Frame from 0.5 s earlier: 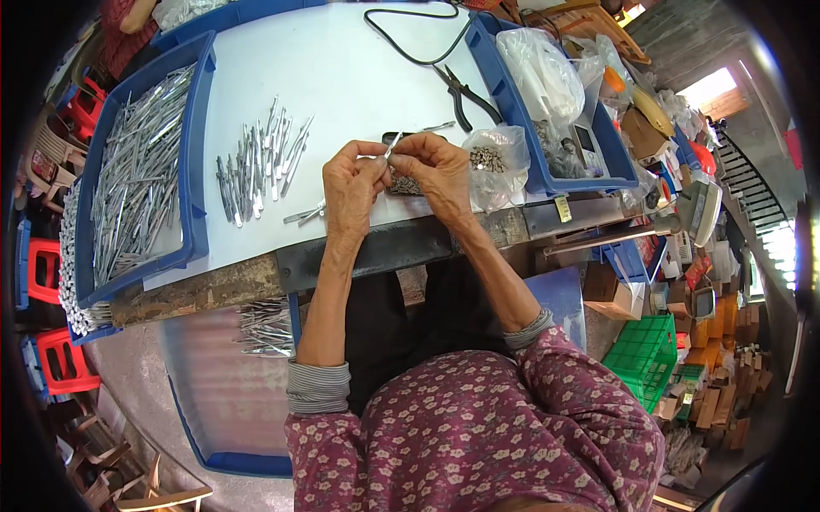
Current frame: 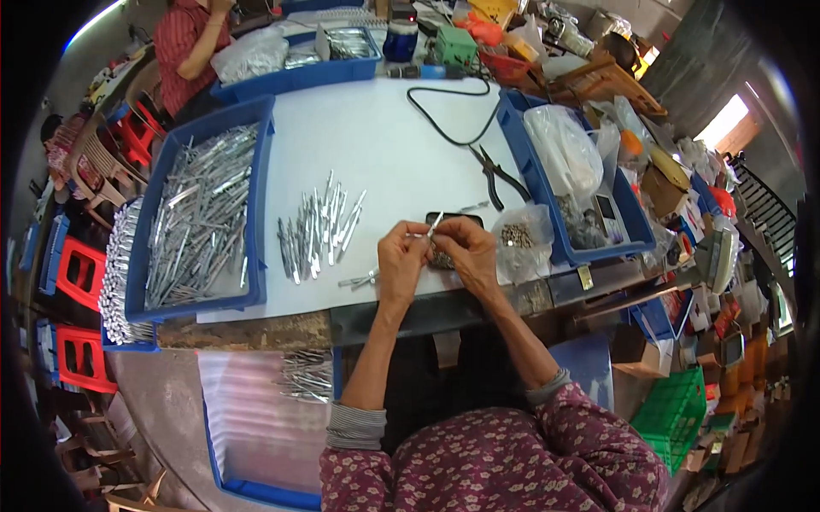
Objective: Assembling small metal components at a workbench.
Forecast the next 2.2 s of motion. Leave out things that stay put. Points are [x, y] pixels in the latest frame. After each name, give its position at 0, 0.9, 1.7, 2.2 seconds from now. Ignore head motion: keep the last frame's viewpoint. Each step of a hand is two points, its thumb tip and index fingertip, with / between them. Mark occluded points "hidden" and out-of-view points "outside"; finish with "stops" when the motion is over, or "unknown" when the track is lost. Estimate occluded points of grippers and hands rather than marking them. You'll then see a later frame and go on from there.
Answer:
slim silver metal component: [433, 227] [435, 230] [417, 228] [413, 228]
left hand: [427, 238]/[431, 233] [428, 240]/[430, 235] [410, 234]/[414, 233] [408, 232]/[410, 229]
right hand: [438, 238]/[437, 231] [439, 238]/[443, 231] [425, 230]/[429, 221] [424, 227]/[428, 218]

